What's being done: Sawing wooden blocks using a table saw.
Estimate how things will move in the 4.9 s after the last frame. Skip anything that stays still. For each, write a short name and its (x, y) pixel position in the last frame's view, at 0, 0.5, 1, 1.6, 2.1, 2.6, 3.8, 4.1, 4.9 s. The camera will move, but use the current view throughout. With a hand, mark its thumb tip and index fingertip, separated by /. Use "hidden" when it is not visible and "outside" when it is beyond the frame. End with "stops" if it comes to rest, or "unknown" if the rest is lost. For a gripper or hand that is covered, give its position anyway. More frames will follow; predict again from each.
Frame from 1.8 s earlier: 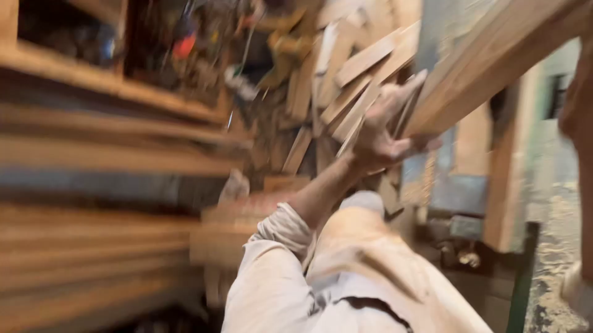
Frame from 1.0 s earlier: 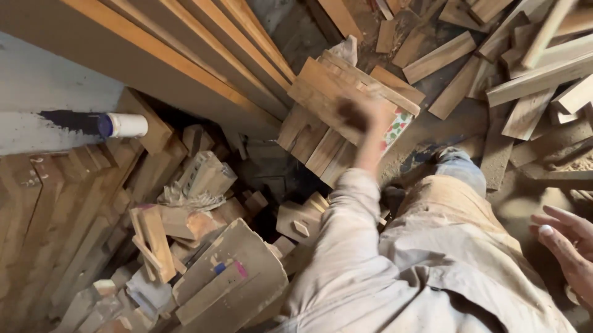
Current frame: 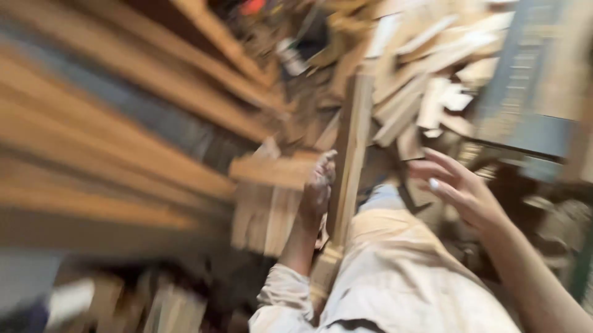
slotted wooden block: (350, 157) outside outside outside outside outside outside outside outside
left hand: (333, 171)/(331, 156) (500, 127)/(505, 128) (587, 124)/(565, 100) outside/(584, 76) (587, 83)/(578, 70) outside/(584, 65) outside outside outside/(586, 104)
right hand: (440, 185)/(430, 150) outside outside outside outside outside outside outside outside

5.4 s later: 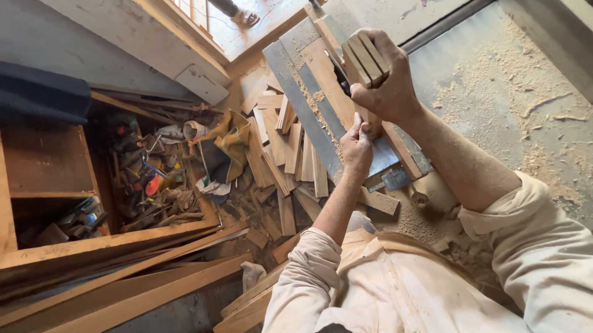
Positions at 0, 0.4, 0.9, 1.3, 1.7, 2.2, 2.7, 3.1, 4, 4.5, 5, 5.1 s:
slotted wooden block: (365, 79) (360, 75) (356, 71) (357, 60) (354, 56) (351, 31) (312, 207) (302, 210) (285, 215) stops
slotted wooden block: (246, 313) (246, 313) (246, 313) (246, 313) (246, 313) (246, 313) (246, 313) (246, 313) (317, 251) (436, 200) (401, 143) (399, 147)
left hand: (367, 122)/(361, 111) (363, 119)/(355, 110) (359, 116)/(351, 107) (358, 110)/(351, 100) (353, 104)/(350, 96) (338, 74)/(326, 59) (336, 265)/(302, 245) (280, 212)/(264, 218) (308, 290)/(317, 276) (371, 207)/(369, 193) (396, 172)/(382, 157) (394, 171)/(382, 157)
right hand: (358, 84)/(355, 40) (354, 78)/(355, 32) (349, 72)/(353, 26) (349, 64)/(353, 13) (343, 56)/(342, 3) (363, 18)/outside (345, 229)/(332, 212) (387, 273)/(378, 258) (345, 269)/(331, 230) (425, 184)/(433, 138) (406, 154)/(401, 98) (408, 143)/(395, 95)

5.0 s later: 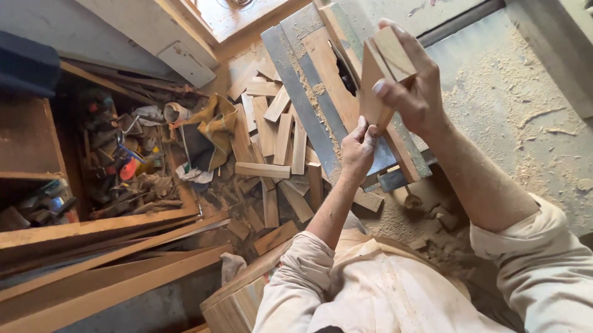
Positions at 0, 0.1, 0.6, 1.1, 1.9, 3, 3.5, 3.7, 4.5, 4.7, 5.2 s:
slotted wooden block: (382, 79) (380, 83) (369, 72) (363, 65) (369, 60) (425, 139) (397, 84) (392, 81) (375, 73) (370, 71) (368, 65)
left hand: (376, 126)/(365, 115) (375, 126)/(365, 115) (365, 118)/(360, 108) (361, 111)/(354, 102) (364, 105)/(357, 97) (421, 167)/(453, 168) (387, 134)/(375, 120) (387, 128)/(377, 115) (377, 122)/(369, 110) (374, 119)/(366, 107) (371, 117)/(360, 106)
right hand: (385, 81)/(385, 28) (388, 68)/(380, 27) (376, 57)/(362, 31) (368, 48)/(353, 23) (377, 36)/(359, 11) (407, 125)/(396, 70) (401, 96)/(402, 50) (395, 93)/(398, 46) (381, 85)/(387, 30) (376, 82)/(385, 26) (372, 78)/(380, 18)

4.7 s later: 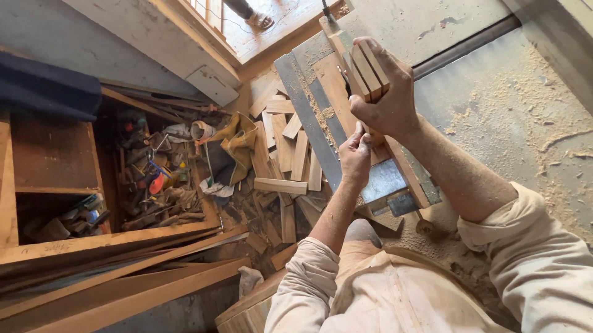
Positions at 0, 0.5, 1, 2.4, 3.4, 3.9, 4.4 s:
slotted wooden block: (368, 86) (367, 81) (376, 75) (365, 198) (293, 184) stops
slotted wooden block: hidden hidden hidden outside outside (336, 263) (396, 175)
left hand: (369, 132)/(362, 120) (365, 130)/(357, 119) (366, 126)/(358, 116) (349, 269)/(319, 260) (302, 326)/outside (376, 260)/(343, 229) (398, 186)/(387, 167)
right hand: (359, 94)/(363, 40) (355, 90)/(357, 33) (355, 83)/(358, 27) (397, 261)/(387, 248) (347, 311)/(340, 294) (361, 248)/(371, 192) (392, 178)/(403, 120)

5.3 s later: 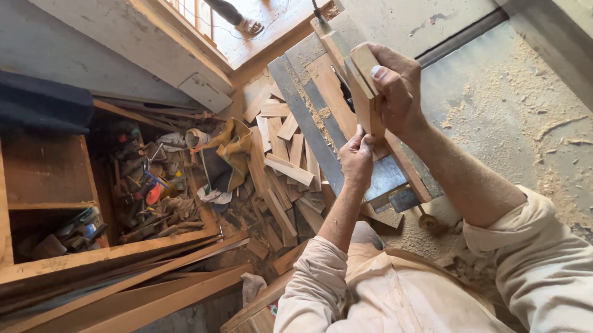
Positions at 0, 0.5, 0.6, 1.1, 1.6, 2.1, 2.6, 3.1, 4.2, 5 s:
slotted wooden block: (367, 93) (363, 85) (364, 85) (365, 84) (368, 75) (364, 65) (390, 66) (396, 135) (365, 101) (360, 93)
left hand: (371, 133)/(362, 122) (367, 128)/(357, 118) (367, 128)/(356, 118) (366, 125)/(355, 115) (366, 121)/(355, 110) (358, 113)/(348, 105) (368, 114)/(326, 72) (383, 174)/(411, 173) (366, 144)/(359, 134) (363, 139)/(356, 128)
right hand: (381, 72)/(355, 58) (378, 64)/(353, 51) (378, 63)/(351, 51) (379, 57)/(352, 48) (386, 47)/(358, 38) (377, 41)/(349, 30) (401, 75)/(422, 44) (377, 133)/(373, 88) (364, 113)/(363, 70) (358, 105)/(359, 57)

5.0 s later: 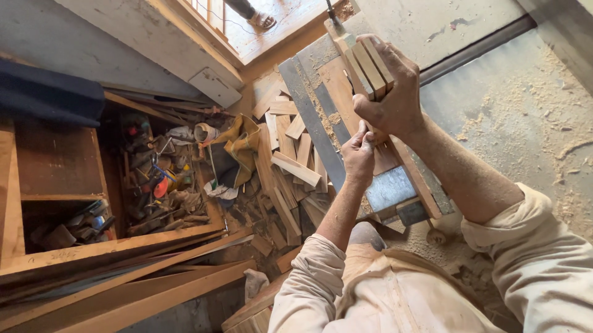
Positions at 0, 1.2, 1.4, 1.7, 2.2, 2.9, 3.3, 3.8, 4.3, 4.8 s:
slotted wooden block: (371, 83) (445, 33) (427, 125) (367, 238) (279, 179) stops
slotted wooden block: hidden outside outside outside outside (284, 293) (376, 189) (391, 115) (384, 105) (380, 99)
left hand: (372, 130)/(365, 120) (393, 108)/(356, 72) (373, 226)/(337, 185) (343, 321)/(335, 315) outside (276, 292)/(304, 293) (355, 211)/(368, 207) (385, 161)/(380, 149) (383, 152)/(386, 144) (380, 148)/(369, 136)
right hand: (363, 92)/(364, 38) (405, 95)/(412, 72) (416, 135)/(416, 117) (325, 288)/(325, 279) (318, 260)/(318, 255) outside (355, 215)/(351, 187) (384, 133)/(388, 85) (372, 122)/(382, 81) (371, 120)/(380, 64)

